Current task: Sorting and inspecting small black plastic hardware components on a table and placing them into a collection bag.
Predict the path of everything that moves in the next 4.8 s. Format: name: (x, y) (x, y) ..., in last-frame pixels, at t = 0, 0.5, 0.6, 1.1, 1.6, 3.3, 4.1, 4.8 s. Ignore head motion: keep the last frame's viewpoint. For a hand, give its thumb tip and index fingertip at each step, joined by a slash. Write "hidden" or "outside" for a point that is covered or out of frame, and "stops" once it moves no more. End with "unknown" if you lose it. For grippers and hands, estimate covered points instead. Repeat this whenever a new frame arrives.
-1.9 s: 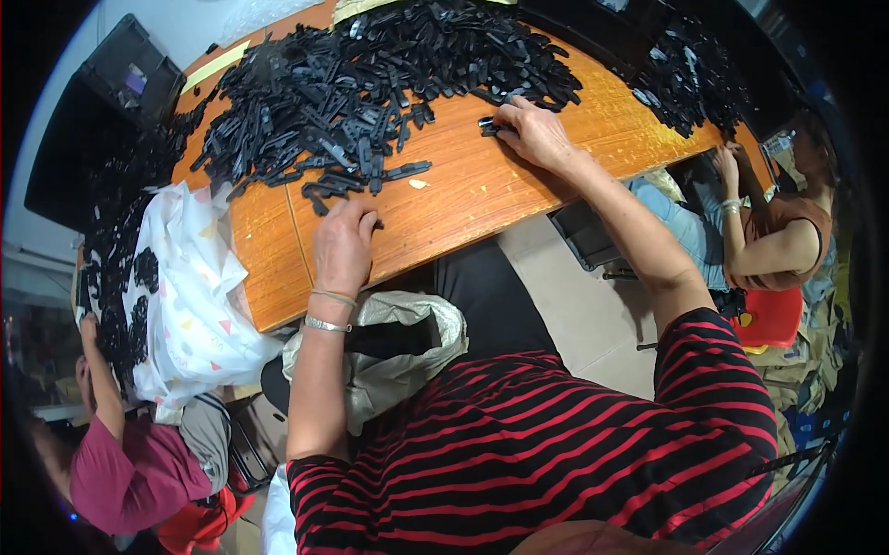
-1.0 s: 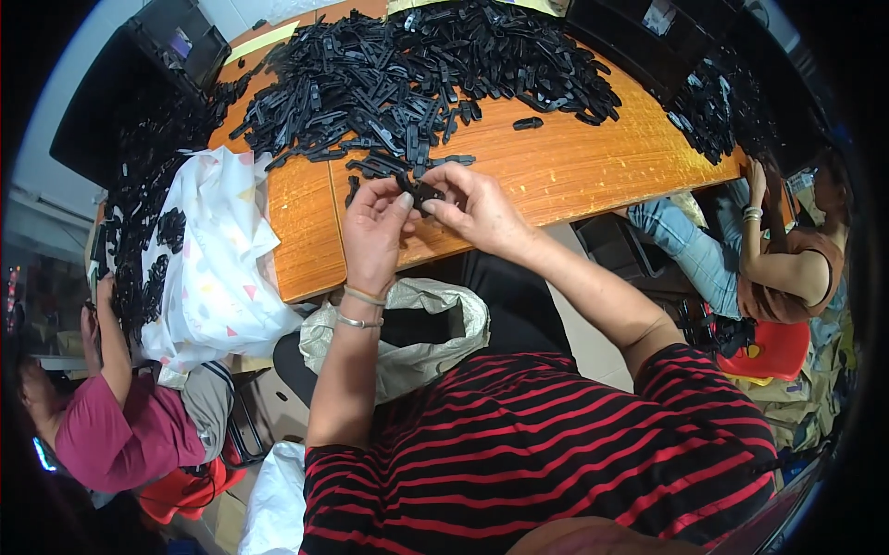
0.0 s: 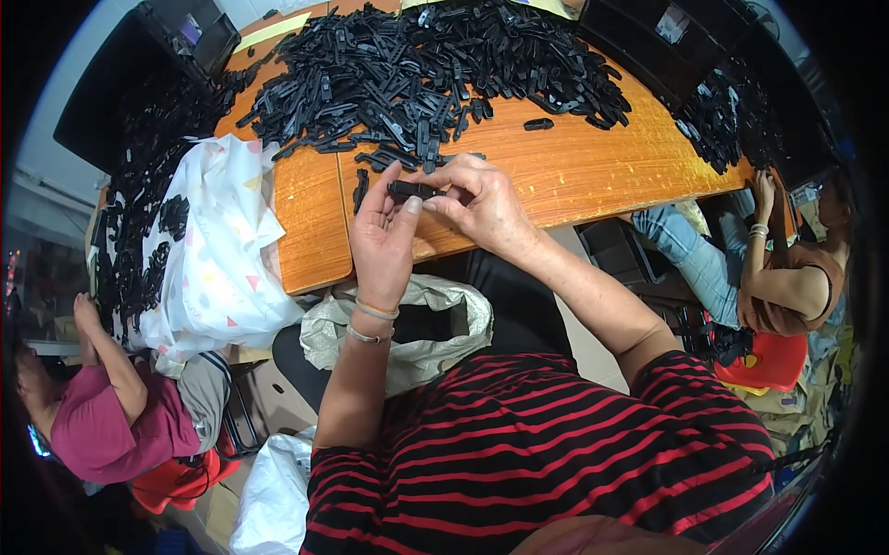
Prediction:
long black plastic clip piece: (403, 189) (371, 214) (350, 229) hidden hidden hidden hidden hidden
short black plastic clip piece: (424, 191) (385, 218) (363, 232) hidden hidden hidden hidden hidden
long black plastic clip piece: (361, 187) (361, 187) (361, 187) (361, 187) (364, 194) (382, 209) (381, 225) hidden
short black plastic clip piece: (538, 125) (538, 125) (538, 125) (538, 125) (505, 148) (399, 210) (389, 228) hidden
left hand: (417, 200)/(404, 167) (389, 219)/(379, 195) (363, 231)/(352, 205) (352, 227)/(341, 215) (364, 200)/(355, 193) (393, 218)/(378, 190) (400, 227)/(386, 201) (382, 267)/(381, 259)
right hand: (435, 204)/(425, 182) (393, 233)/(394, 206) (371, 249)/(373, 219) (546, 129)/(542, 112) (513, 155)/(507, 137) (413, 218)/(407, 200) (398, 237)/(415, 212) (496, 140)/(502, 136)

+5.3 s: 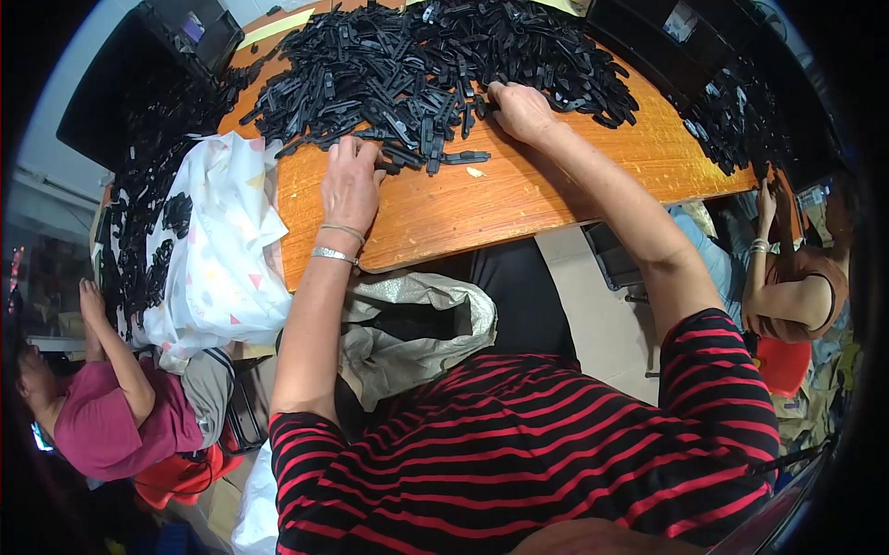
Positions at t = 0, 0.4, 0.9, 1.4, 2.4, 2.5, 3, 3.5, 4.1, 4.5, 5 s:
long black plastic clip piece: hidden (371, 175) (410, 180) (407, 185) (398, 193) (397, 193) (389, 220) hidden hidden hidden hidden
short black plastic clip piece: hidden (517, 121) (437, 186) (435, 188) (417, 195) (417, 198) (403, 218) hidden hidden hidden hidden
long black plastic clip piece: hidden (391, 165) (391, 165) (391, 165) (391, 165) (391, 165) (391, 165) (391, 165) (401, 169) (405, 175) (399, 183)
short black plastic clip piece: hidden hidden hidden hidden hidden hidden hidden hidden (482, 115) (485, 142) (484, 164)
left hand: (380, 170)/(375, 156) (372, 182)/(367, 165) (419, 189)/(419, 168) (417, 194)/(412, 170) (411, 202)/(404, 177) (413, 202)/(404, 176) (412, 223)/(400, 199) (409, 310)/(404, 303) (392, 175)/(389, 162) (398, 184)/(391, 169) (399, 184)/(400, 173)
right hand: (494, 109)/(494, 96) (519, 122)/(510, 112) (449, 193)/(428, 164) (445, 197)/(427, 163) (433, 203)/(419, 180) (433, 204)/(417, 181) (416, 227)/(415, 197) (444, 256)/(446, 244) (491, 112)/(484, 102) (485, 157)/(506, 139) (491, 160)/(471, 154)

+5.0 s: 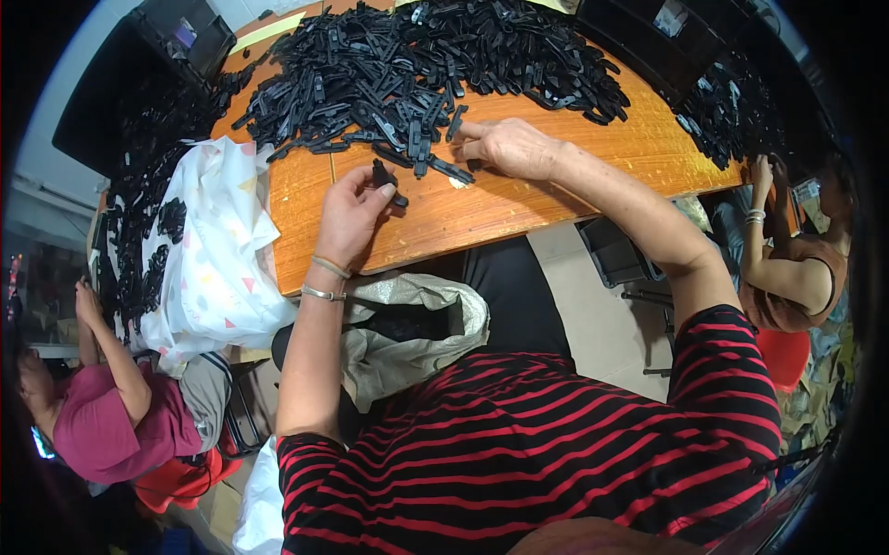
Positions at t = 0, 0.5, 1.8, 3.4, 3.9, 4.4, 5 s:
long black plastic clip piece: (389, 185) (405, 176) (374, 260) hidden hidden hidden hidden
short black plastic clip piece: (475, 164) (428, 162) (381, 262) hidden hidden hidden hidden
long black plastic clip piece: (451, 171) (451, 171) (451, 171) (430, 181) (420, 175) (409, 193) (409, 200)
short black plastic clip piece: hidden hidden hidden (500, 153) (488, 148) (421, 171) (421, 188)
left hand: (390, 185)/(391, 174) (409, 182)/(406, 162) (393, 259)/(390, 253) (419, 197)/(417, 179) (420, 191)/(416, 172) (408, 192)/(413, 175) (419, 211)/(416, 198)
right hand: (482, 160)/(462, 154) (434, 175)/(433, 153) (390, 282)/(402, 254) (511, 153)/(509, 141) (489, 157)/(485, 143) (443, 190)/(435, 175) (429, 198)/(421, 176)

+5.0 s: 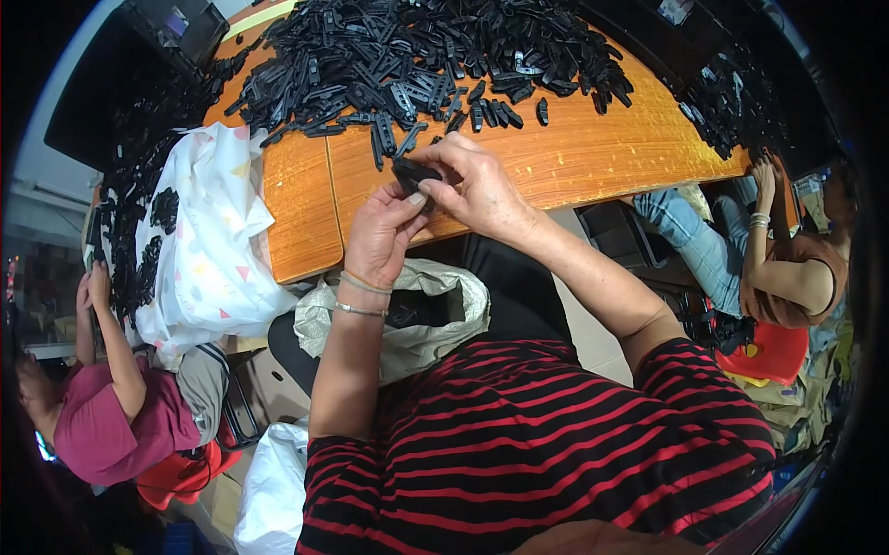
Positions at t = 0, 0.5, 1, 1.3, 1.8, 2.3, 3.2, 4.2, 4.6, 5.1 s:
long black plastic clip piece: (408, 182) (387, 185) (393, 190) (391, 183) (396, 200) hidden hidden hidden hidden hidden
short black plastic clip piece: (420, 171) (421, 176) (422, 183) (415, 183) (413, 199) hidden hidden hidden hidden hidden
long black plastic clip piece: hidden (424, 153) (424, 153) (424, 153) (424, 153) (424, 153) (419, 162) (401, 178) (403, 185) (390, 219)
short black plastic clip piece: (456, 122) (456, 122) (456, 122) (456, 122) (456, 122) (456, 122) (446, 126) (429, 172) (425, 180) (402, 220)
left hand: (417, 194)/(414, 181) (416, 188)/(396, 157) (410, 201)/(408, 172) (406, 193)/(402, 163) (420, 209)/(410, 180) (412, 275)/(407, 277) (418, 173)/(409, 161) (418, 182)/(409, 154) (420, 188)/(409, 159) (411, 218)/(404, 198)
right hand: (427, 181)/(420, 158) (426, 188)/(427, 167) (428, 192)/(428, 174) (423, 193)/(419, 174) (423, 209)/(425, 178) (418, 289)/(419, 256) (443, 137)/(446, 116) (430, 183)/(416, 160) (423, 198)/(429, 156) (410, 250)/(415, 214)

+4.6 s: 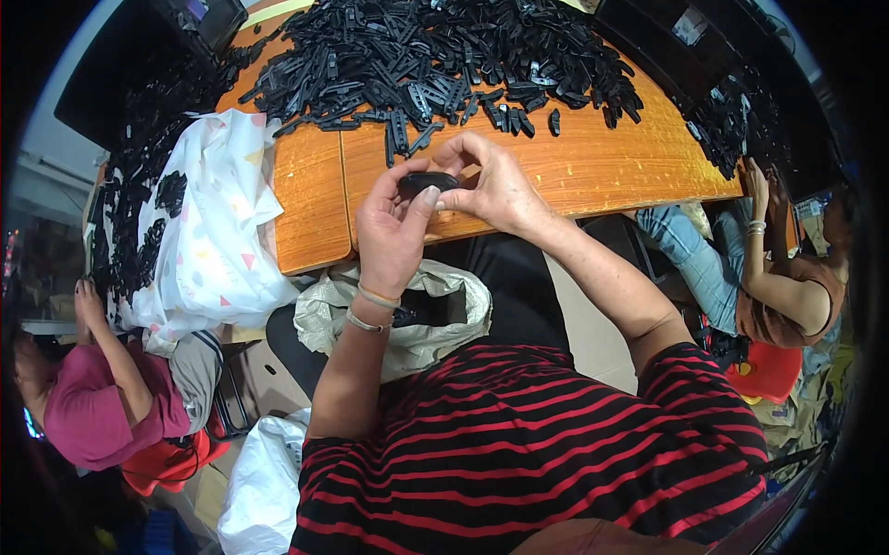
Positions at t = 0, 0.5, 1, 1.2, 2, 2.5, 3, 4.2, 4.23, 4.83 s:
long black plastic clip piece: (418, 183) (403, 216) hidden hidden hidden hidden hidden hidden hidden hidden
short black plastic clip piece: (438, 180) (412, 219) hidden hidden hidden hidden hidden hidden hidden hidden
long black plastic clip piece: (424, 139) (424, 139) (424, 139) (424, 139) (412, 164) (407, 167) (412, 176) hidden hidden hidden
short black plastic clip piece: hidden hidden hidden (505, 130) (440, 160) (430, 164) (425, 177) hidden hidden hidden
short black plastic clip piece: hidden hidden hidden hidden hidden hidden hidden (483, 127) (484, 128) (415, 150)
left hand: (432, 188)/(423, 159) (421, 218)/(415, 197) (413, 177)/(404, 163) (418, 150)/(409, 141) (426, 173)/(423, 159) (424, 177)/(416, 158) (437, 187)/(426, 162) (391, 146)/(379, 132) (390, 146)/(380, 131) (381, 173)/(386, 161)
right hand: (433, 199)/(442, 158) (417, 249)/(424, 214) (519, 118)/(530, 118) (512, 134)/(522, 126) (440, 170)/(440, 157) (439, 175)/(434, 155) (434, 191)/(435, 166) (497, 141)/(496, 130) (497, 142)/(497, 130) (411, 159)/(406, 137)

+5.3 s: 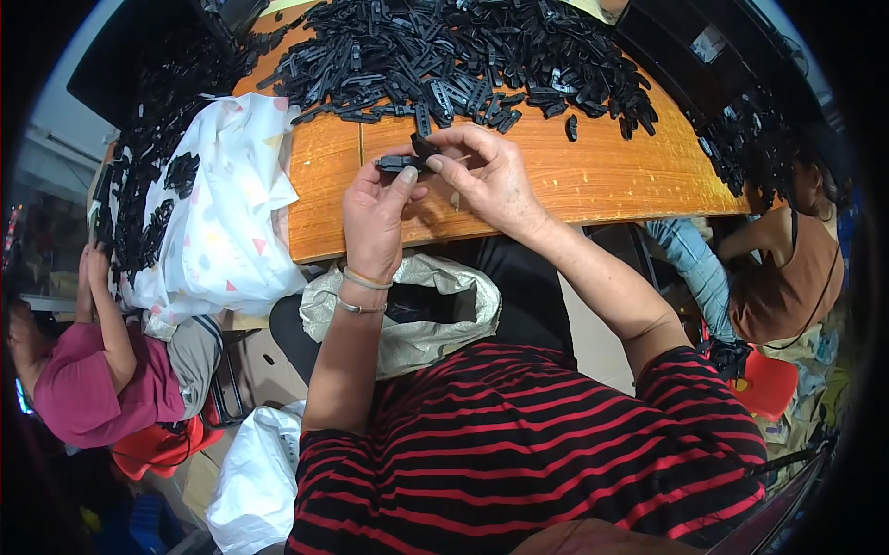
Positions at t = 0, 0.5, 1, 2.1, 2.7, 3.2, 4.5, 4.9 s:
long black plastic clip piece: (396, 164) (396, 163) (404, 179) hidden hidden hidden hidden hidden
short black plastic clip piece: (424, 147) (421, 162) (420, 177) hidden hidden hidden hidden hidden
long black plastic clip piece: (422, 119) (422, 119) (422, 119) (421, 131) (409, 136) (440, 163) (425, 172) (422, 177)
short black plastic clip piece: hidden hidden hidden (497, 123) (498, 151) (472, 146) (449, 178) (442, 177)
left hand: (413, 170)/(408, 150) (414, 170)/(405, 143) (423, 186)/(411, 158) (410, 136)/(423, 119) (412, 149)/(404, 145) (439, 159)/(437, 144) (433, 181)/(427, 155) (445, 187)/(427, 153)
right hand: (431, 162)/(430, 144) (435, 172)/(431, 149) (424, 192)/(424, 156) (508, 129)/(502, 111) (506, 157)/(495, 143) (472, 152)/(464, 138) (449, 185)/(446, 164) (443, 191)/(455, 159)

